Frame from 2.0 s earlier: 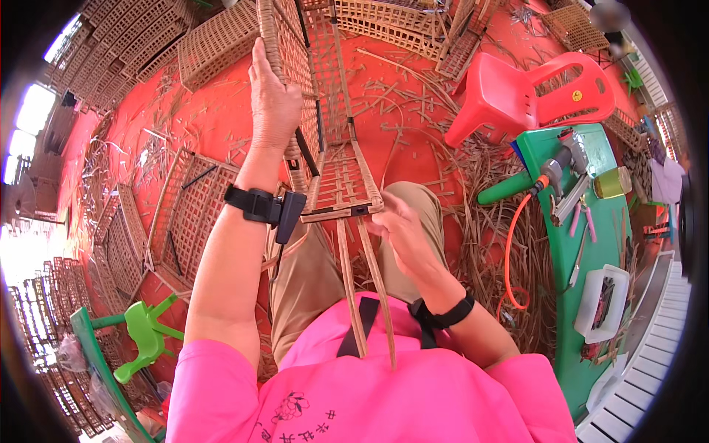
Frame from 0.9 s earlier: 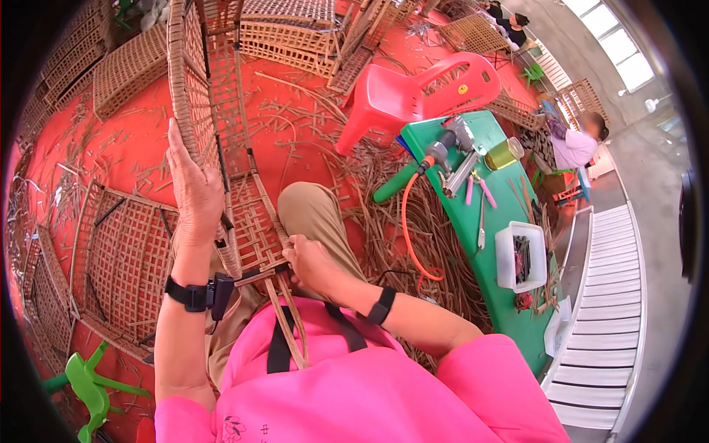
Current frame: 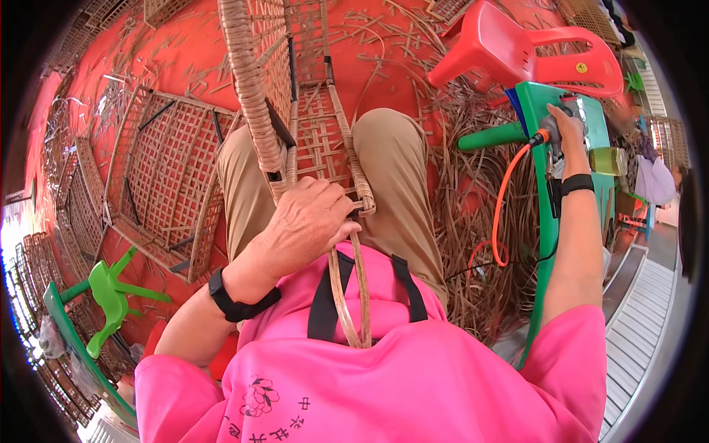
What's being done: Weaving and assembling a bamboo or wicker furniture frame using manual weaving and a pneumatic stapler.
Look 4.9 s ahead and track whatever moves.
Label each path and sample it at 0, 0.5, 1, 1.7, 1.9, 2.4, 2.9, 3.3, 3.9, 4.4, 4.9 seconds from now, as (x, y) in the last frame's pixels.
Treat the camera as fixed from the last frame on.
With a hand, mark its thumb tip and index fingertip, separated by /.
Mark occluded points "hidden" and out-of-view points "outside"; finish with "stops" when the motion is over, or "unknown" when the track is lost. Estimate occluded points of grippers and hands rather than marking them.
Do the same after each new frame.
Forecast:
woven wicker furniture frame: (294, 111) (293, 130) (330, 181) (327, 200) (328, 201) (329, 202) (332, 203) (321, 171) (297, 108) stops
gray pneumatic stapler: (559, 127) (598, 141) (476, 181) (427, 172) (422, 171) (407, 178) (409, 190) (449, 193) (559, 157) (550, 134) (555, 124)
left hand: (350, 229)/(345, 212) outside outside outside outside outside outside outside (368, 224)/(360, 191) (363, 223)/(358, 197) (302, 176)/(300, 155)
right hand: (549, 106)/(556, 119) (610, 135)/(608, 131) (486, 218)/(486, 197) (426, 163)/(435, 170) (418, 157)/(433, 164) (401, 184)/(422, 188) (403, 201)/(418, 205) (458, 206)/(460, 206) (554, 163)/(556, 148) (541, 141)/(562, 126) (546, 120)/(565, 115)

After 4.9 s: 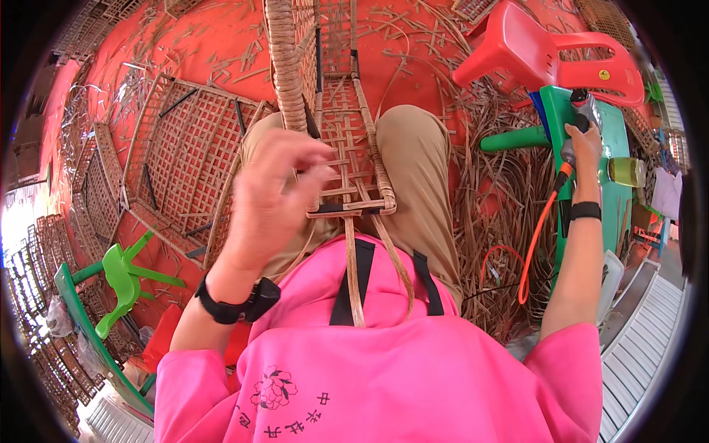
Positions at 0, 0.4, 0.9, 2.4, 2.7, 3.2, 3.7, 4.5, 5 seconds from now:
woven wicker furniture frame: (325, 105) (315, 107) (306, 61) (284, 16) (277, 14) (288, 11) (292, 12) (315, 26) (307, 21)
gray pneumatic stapler: (577, 131) (588, 144) stops
thin wicker strip: (399, 264) (399, 264) (399, 264) (467, 2) outside outside (348, 47) hidden hidden
left hand: (325, 171)/(323, 150) (326, 185)/(289, 137) (299, 133)/(271, 86) (387, 174)/(364, 143) (394, 189)/(365, 151) (397, 184)/(374, 150) (381, 184)/(369, 148) (348, 176)/(368, 126) (377, 162)/(386, 124)
right hand: (568, 126)/(587, 122) (497, 131)/(503, 93) (378, 196)/(357, 170) (489, 67)/(417, 90) (516, 141)/(402, 195) outside/(357, 27) (342, 44)/(341, 66) (433, 114)/(424, 111) (367, 202)/(366, 173)

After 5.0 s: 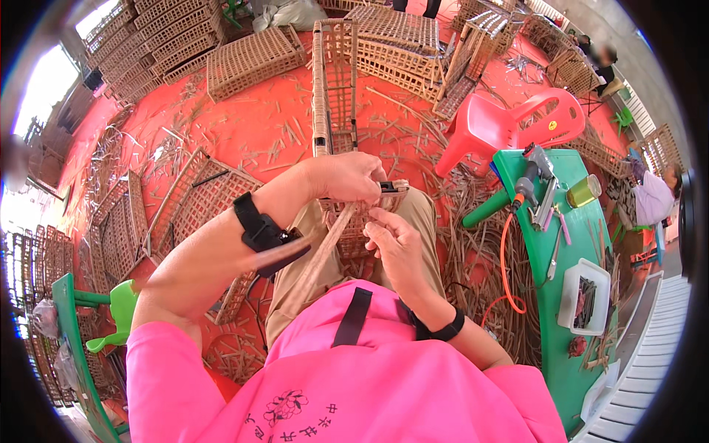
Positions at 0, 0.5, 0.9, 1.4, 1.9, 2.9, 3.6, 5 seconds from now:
thin wicker strip: hidden hidden (367, 214) (371, 223) (379, 251) (361, 225) (361, 212) (377, 124)
left hand: (374, 200)/(378, 185) (378, 204)/(380, 179) (373, 199)/(382, 187) (379, 185)/(383, 186) (381, 185)/(383, 187) (379, 187)/(380, 189) (396, 164)/(385, 187) (374, 166)/(364, 170)
right hand: (369, 226)/(368, 214) (361, 210)/(364, 212) (370, 215)/(372, 220) (376, 242)/(370, 227) (379, 263)/(377, 251) (365, 228)/(359, 234) (362, 213)/(356, 218) (395, 68)/(397, 64)

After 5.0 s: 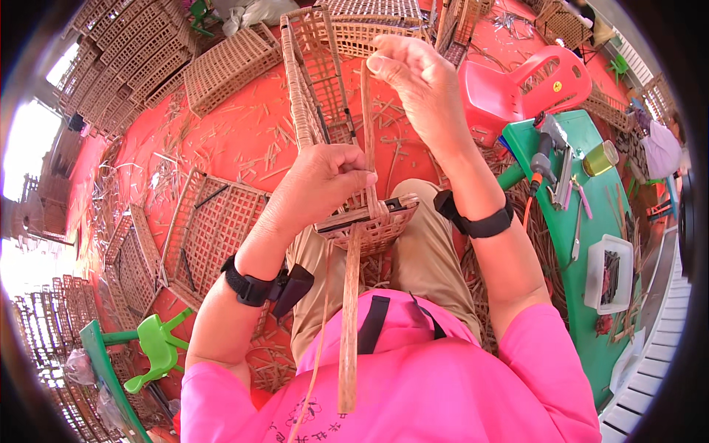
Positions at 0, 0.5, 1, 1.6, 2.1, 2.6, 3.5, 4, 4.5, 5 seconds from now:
woven wicker furniture frame: (323, 122) (327, 124) (327, 134) (325, 137) (319, 142) (317, 146) (318, 144) (313, 146) stops
thin wicker strip: (368, 133) (372, 152) hidden hidden hidden (382, 235) (380, 262) (376, 236) (375, 237) (374, 230)
left hand: (373, 181)/(362, 185) (366, 181)/(350, 185) (375, 233)/(364, 204) (371, 218)/(375, 195) (383, 210)/(387, 196) (386, 210)/(390, 202) (385, 213)/(392, 202) (405, 201)/(399, 197) (404, 188)/(397, 197) (409, 180)/(395, 201)
right hand: (376, 61)/(377, 54) (374, 232)/(372, 201) (377, 225)/(375, 194) (387, 236)/(349, 190) (409, 247)/(409, 222) (379, 248)/(381, 231) (387, 277)/(378, 257) (380, 246)/(380, 239) (379, 244)/(378, 238) (375, 240)/(378, 234)

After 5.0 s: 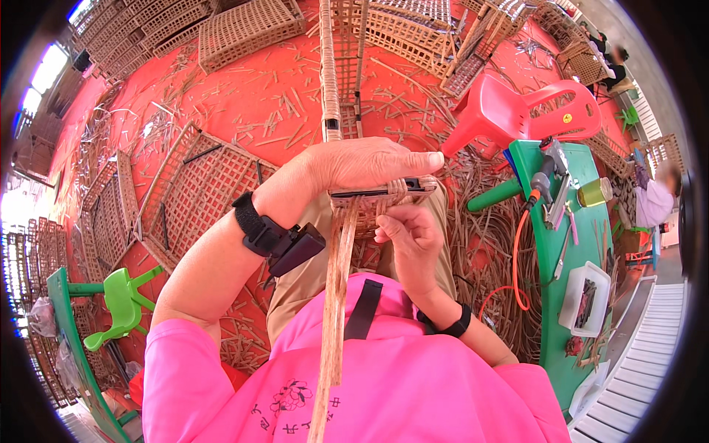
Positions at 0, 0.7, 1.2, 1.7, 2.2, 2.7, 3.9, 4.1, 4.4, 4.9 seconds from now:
woven wicker furniture frame: (343, 111) (339, 108) (346, 94) (354, 99) (356, 94) (356, 107) stops
thin wicker strip: (384, 208) (388, 179) (390, 153) (377, 157) (377, 157) hidden (379, 208) (379, 216) (383, 220) (382, 200)
left hand: (439, 162)/(412, 183) (437, 134)/(431, 186) (390, 149)/(392, 152) (380, 155)/(370, 154) (385, 134)/(367, 129) (380, 192)/(375, 181) (401, 180)/(391, 176) (400, 181)/(391, 177) stops
right hand: (383, 218)/(387, 213) (389, 194)/(393, 184) (387, 119)/(396, 114) (394, 130)/(394, 112) (386, 203)/(386, 172) (387, 204)/(376, 175) (379, 221)/(384, 217) (384, 230)/(388, 220) (392, 228)/(384, 214) (384, 222)/(377, 208)

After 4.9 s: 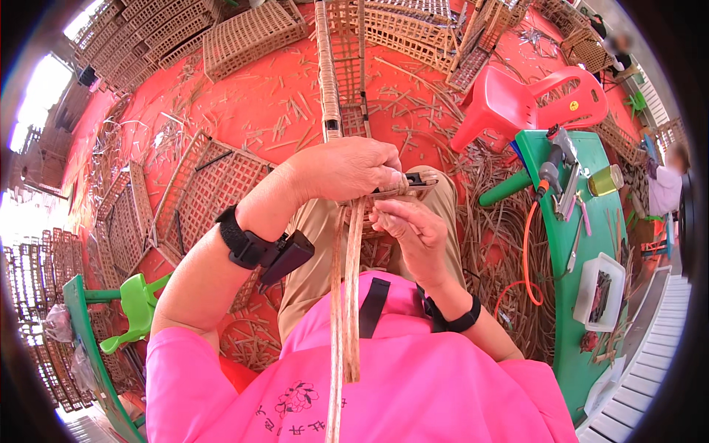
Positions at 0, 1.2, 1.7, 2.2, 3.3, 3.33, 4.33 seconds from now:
woven wicker furniture frame: (347, 111) (345, 106) (341, 105) (334, 106) (343, 108) (344, 106) (371, 99)
thin wicker strip: (382, 197) (381, 199) (380, 199) (373, 195) (354, 171) (355, 170) hidden
left hand: (399, 182)/(394, 175) (399, 177)/(392, 173) (416, 160)/(387, 170) (423, 143)/(391, 169) (367, 187)/(348, 166) (366, 189)/(347, 169) (362, 176)/(354, 172)
right hand: (385, 218)/(378, 205) (375, 206)/(373, 203) (379, 211)/(386, 201) (378, 206)/(384, 194) (368, 165)/(363, 158) (368, 165)/(362, 157) (556, 158)/(570, 162)

